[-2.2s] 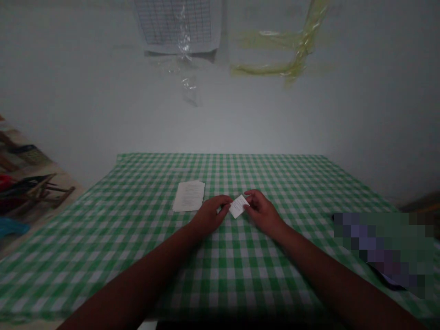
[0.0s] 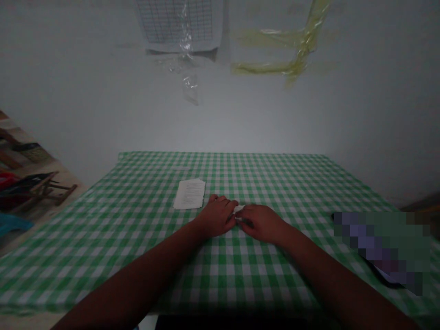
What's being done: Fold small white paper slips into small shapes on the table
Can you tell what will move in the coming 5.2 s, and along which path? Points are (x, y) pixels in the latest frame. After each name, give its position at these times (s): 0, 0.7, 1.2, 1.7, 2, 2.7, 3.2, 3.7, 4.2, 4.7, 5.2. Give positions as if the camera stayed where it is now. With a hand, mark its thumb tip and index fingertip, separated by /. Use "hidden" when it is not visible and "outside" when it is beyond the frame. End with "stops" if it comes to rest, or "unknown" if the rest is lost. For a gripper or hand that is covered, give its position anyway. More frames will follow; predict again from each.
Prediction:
small folded white paper slip: (238, 212) (236, 212) (236, 211) (236, 210) (235, 211) (235, 210) (231, 207) stops
left hand: (235, 218)/(237, 209) (228, 216)/(232, 212) (233, 221)/(232, 212) (231, 216)/(233, 213) (232, 218)/(233, 215) (236, 219)/(233, 215) (232, 214)/(230, 210) (231, 214)/(229, 210) (230, 216)/(228, 209) (227, 214)/(229, 209) (231, 213)/(228, 209)
right hand: (241, 224)/(239, 225) (240, 226)/(242, 221) (240, 225)/(237, 215) (242, 217)/(240, 217) (241, 215)/(241, 217) (240, 210)/(240, 210) (239, 216)/(232, 213) (238, 221)/(231, 212) stops

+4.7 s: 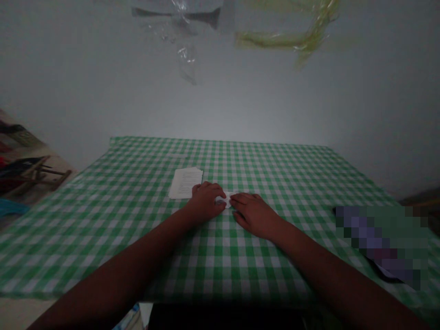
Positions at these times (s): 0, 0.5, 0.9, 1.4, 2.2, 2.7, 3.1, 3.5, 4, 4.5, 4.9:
left hand: (224, 204)/(226, 200) (228, 204)/(225, 200) (227, 206)/(229, 198) (230, 206)/(229, 200) (232, 207)/(231, 202) (231, 208)/(232, 202) stops
right hand: (235, 215)/(228, 204) (236, 214)/(228, 205) (236, 214)/(229, 202) (238, 211)/(230, 207) (240, 202)/(238, 197) (237, 206)/(241, 203) (247, 196)/(251, 197) (240, 204)/(245, 204) (239, 203)/(245, 204) (241, 200)/(248, 202) (242, 200)/(249, 201)

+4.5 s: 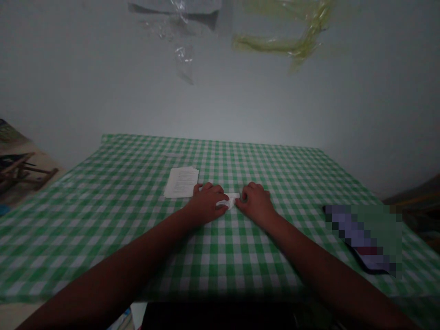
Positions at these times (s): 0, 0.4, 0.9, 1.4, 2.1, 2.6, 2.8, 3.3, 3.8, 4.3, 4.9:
left hand: (227, 208)/(229, 201) (226, 208)/(228, 201) (223, 208)/(226, 202) (222, 205)/(226, 201) (221, 204)/(225, 202) (221, 210)/(225, 199) (218, 209)/(226, 199) (218, 205)/(225, 202) (217, 207)/(224, 207) (223, 203)/(223, 204) (223, 202)/(225, 199)
right hand: (237, 199)/(244, 201) (237, 199)/(245, 200) (240, 195)/(242, 195) (235, 205)/(227, 202) (235, 204)/(226, 201) (235, 208)/(227, 203) (235, 210)/(228, 204) (237, 210)/(229, 203) (236, 210)/(227, 205) (239, 212)/(227, 213) (237, 207)/(225, 202)

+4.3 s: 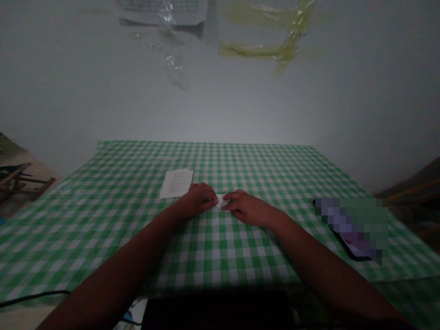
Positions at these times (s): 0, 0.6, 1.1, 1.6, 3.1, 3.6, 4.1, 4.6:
right hand: (233, 210)/(221, 212) (231, 206)/(220, 202) (230, 207)/(220, 202) (229, 209)/(221, 201) (229, 210)/(222, 200) (231, 208)/(221, 199) (226, 203)/(223, 199) (225, 202)/(224, 199)

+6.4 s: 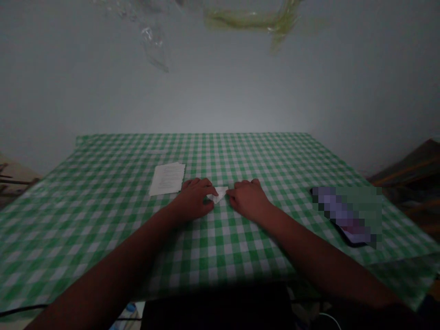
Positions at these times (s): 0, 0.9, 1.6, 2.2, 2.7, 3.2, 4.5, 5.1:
left hand: (211, 203)/(218, 197) (213, 201)/(219, 192) (215, 197)/(216, 191) (214, 197)/(216, 191) (211, 195)/(215, 189) stops
right hand: (230, 198)/(228, 197) (223, 202)/(216, 200) (226, 207)/(219, 208) (226, 207)/(215, 205) (226, 208)/(215, 206) (226, 202)/(217, 201) (228, 202)/(214, 202) (229, 208)/(215, 204)

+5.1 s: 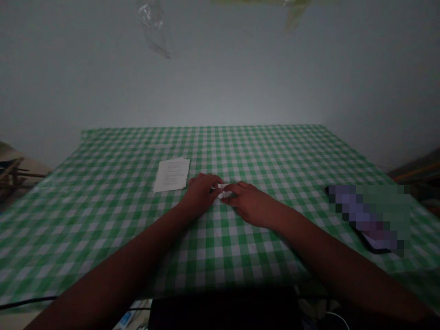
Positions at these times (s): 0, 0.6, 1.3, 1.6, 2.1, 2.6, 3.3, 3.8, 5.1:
left hand: (219, 190)/(222, 185) (220, 196)/(221, 192) (221, 199)/(221, 192) (220, 201)/(222, 192) (221, 197)/(220, 191) stops
right hand: (236, 205)/(221, 201) (235, 203)/(221, 200) (236, 197)/(223, 194) (237, 197)/(219, 192) (236, 197)/(219, 191) (227, 197)/(219, 192) (225, 198)/(220, 192) stops

